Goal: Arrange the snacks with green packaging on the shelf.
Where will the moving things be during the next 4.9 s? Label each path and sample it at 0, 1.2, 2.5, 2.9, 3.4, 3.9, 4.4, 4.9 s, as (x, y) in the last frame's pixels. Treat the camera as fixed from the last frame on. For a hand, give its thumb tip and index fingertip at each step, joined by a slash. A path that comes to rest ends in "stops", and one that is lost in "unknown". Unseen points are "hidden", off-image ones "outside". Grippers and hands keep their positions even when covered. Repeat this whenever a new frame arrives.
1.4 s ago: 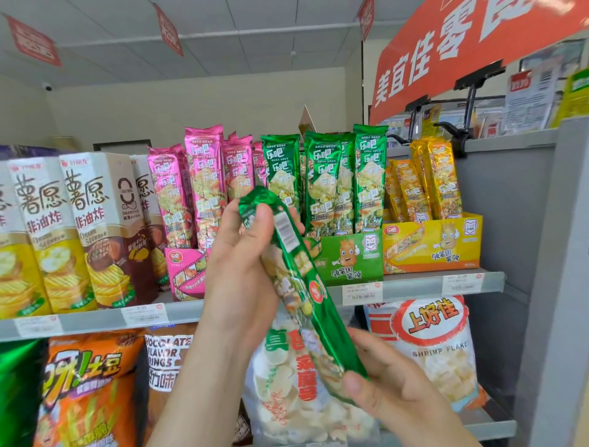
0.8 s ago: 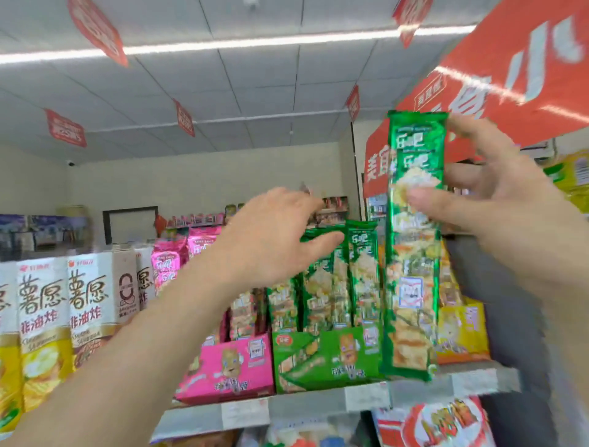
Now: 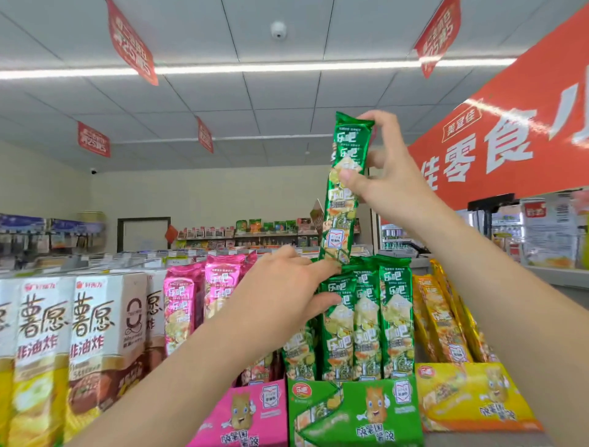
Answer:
long green snack packet: (344, 189) (356, 291) hidden hidden hidden hidden hidden hidden
long green snack packet: hidden hidden hidden (334, 254) (465, 102) (491, 315) (484, 312) (473, 296)
left hand: (344, 292)/(340, 258) (389, 415)/(383, 289) (380, 420)/(374, 305) (375, 411)/(372, 287) (368, 390)/(365, 281) (370, 384)/(370, 286) (378, 369)/(364, 273) (342, 296)/(326, 234)
right hand: (340, 174)/(353, 122) (365, 286)/(354, 305) (324, 254)/(328, 227) (326, 258)/(324, 244) (577, 13)/(556, 0) (377, 305)/(362, 261) (378, 304)/(353, 254) (387, 284)/(376, 246)

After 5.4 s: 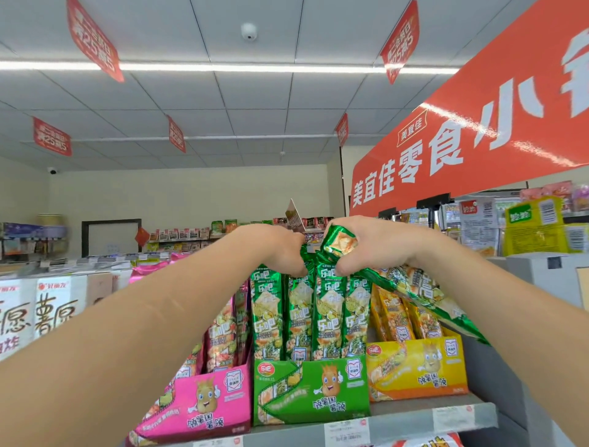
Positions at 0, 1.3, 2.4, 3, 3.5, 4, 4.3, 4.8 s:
long green snack packet: (405, 281) (378, 366) outside (313, 440) (320, 428) (327, 443) (318, 437) (318, 416)
left hand: (309, 265)/(300, 234) outside/(346, 384) (304, 423)/(292, 388) unknown
right hand: (332, 271)/(331, 252) (406, 249)/(380, 256) outside unknown

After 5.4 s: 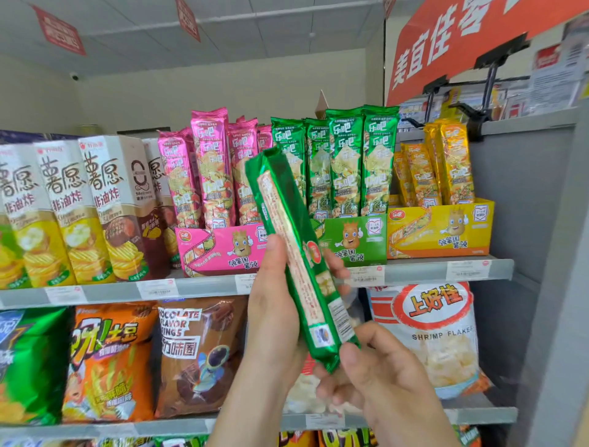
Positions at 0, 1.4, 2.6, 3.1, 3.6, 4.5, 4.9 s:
long green snack packet: (302, 258) (362, 13) (318, 167) (319, 165) (324, 166) (328, 170) (326, 165)
green cardboard display box of snack packets: (341, 242) (341, 242) (341, 242) (341, 242) (329, 237) (333, 243) (339, 240)
left hand: (280, 233)/(330, 248) (318, 208)/(316, 168) (334, 162)/(323, 90) (328, 171)/(337, 94) (335, 174)/(339, 100) (334, 165)/(325, 85) (314, 160)/(311, 107)
right hand: (344, 378)/(328, 355) outside (331, 148)/(325, 94) (334, 198)/(327, 189) (324, 229)/(314, 216) (322, 231)/(320, 214) (314, 127)/(316, 48)

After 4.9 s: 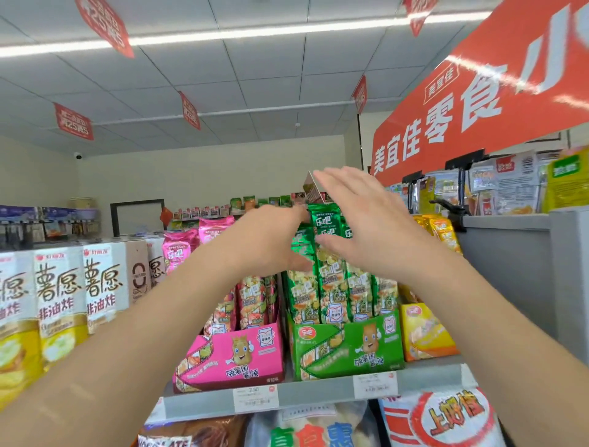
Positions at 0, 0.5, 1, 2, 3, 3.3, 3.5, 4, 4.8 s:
long green snack packet: (331, 275) (328, 287) (328, 287) (390, 271) hidden hidden hidden hidden hidden
green cardboard display box of snack packets: (348, 347) (348, 347) (340, 351) (362, 376) (344, 343) (352, 345) (350, 345) (354, 342) (343, 340)
long green snack packet: (304, 281) (304, 281) (304, 281) (353, 270) (377, 273) (381, 277) (379, 272) (435, 195) (440, 332)
long green snack packet: hidden hidden hidden (316, 273) (351, 274) (363, 275) stops
left hand: (315, 261)/(310, 210) (311, 268)/(307, 199) (304, 289)/(280, 219) (339, 392)/(283, 268) (358, 341)/(311, 274) (357, 344)/(319, 282) (347, 341)/(316, 284) (320, 355)/(324, 318) (469, 429)/(418, 347)
right hand: (316, 234)/(315, 170) (324, 265)/(313, 209) (320, 339)/(330, 316) (413, 358)/(428, 330) (381, 302)/(359, 290) (365, 291)/(362, 268) (365, 284)/(366, 260) (419, 201)/(414, 184) (415, 336)/(416, 305)

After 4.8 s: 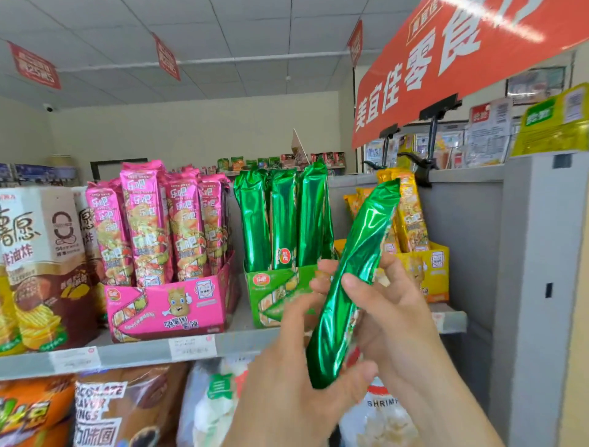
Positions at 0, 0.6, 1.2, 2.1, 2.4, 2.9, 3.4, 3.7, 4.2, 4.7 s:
long green snack packet: (353, 281) (326, 352) (298, 399) (261, 434) outside outside outside outside outside (447, 215)
left hand: (375, 376)/(340, 298) (313, 425)/(339, 380) outside/(316, 422) outside/(255, 438) outside/(250, 446) outside outside outside outside (320, 199)/(317, 186)
right hand: (339, 287)/(352, 257) (343, 325)/(322, 291) (316, 342)/(298, 305) (275, 350)/(278, 337) (313, 358)/(299, 359) (234, 397)/(269, 342) (226, 390)/(258, 341) (193, 440)/(209, 374) outside/(270, 347) (440, 211)/(447, 177)

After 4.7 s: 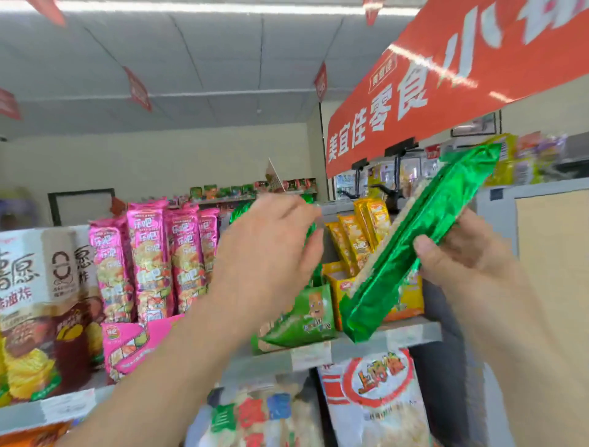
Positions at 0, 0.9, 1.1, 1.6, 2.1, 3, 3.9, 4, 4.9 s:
long green snack packet: (419, 240) (315, 245) (317, 256) (318, 256) (313, 244) stops
long green snack packet: (297, 255) (297, 255) (297, 255) (295, 245) (292, 231) (286, 372) (356, 382) (364, 389) (405, 392)
left hand: (317, 230)/(312, 219) (304, 204)/(298, 195) (306, 206)/(306, 195) (304, 212)/(311, 192) (260, 141)/(257, 98) (306, 384)/(267, 312) (348, 446)/(369, 405) outside/(372, 413) outside/(411, 442)
right hand: (413, 237)/(415, 210) (311, 251)/(305, 216) (312, 267)/(311, 243) (321, 272)/(320, 242) (343, 253)/(336, 240) (316, 413)/(302, 359) (365, 444)/(344, 373) (369, 445)/(348, 382) (415, 423)/(403, 349)

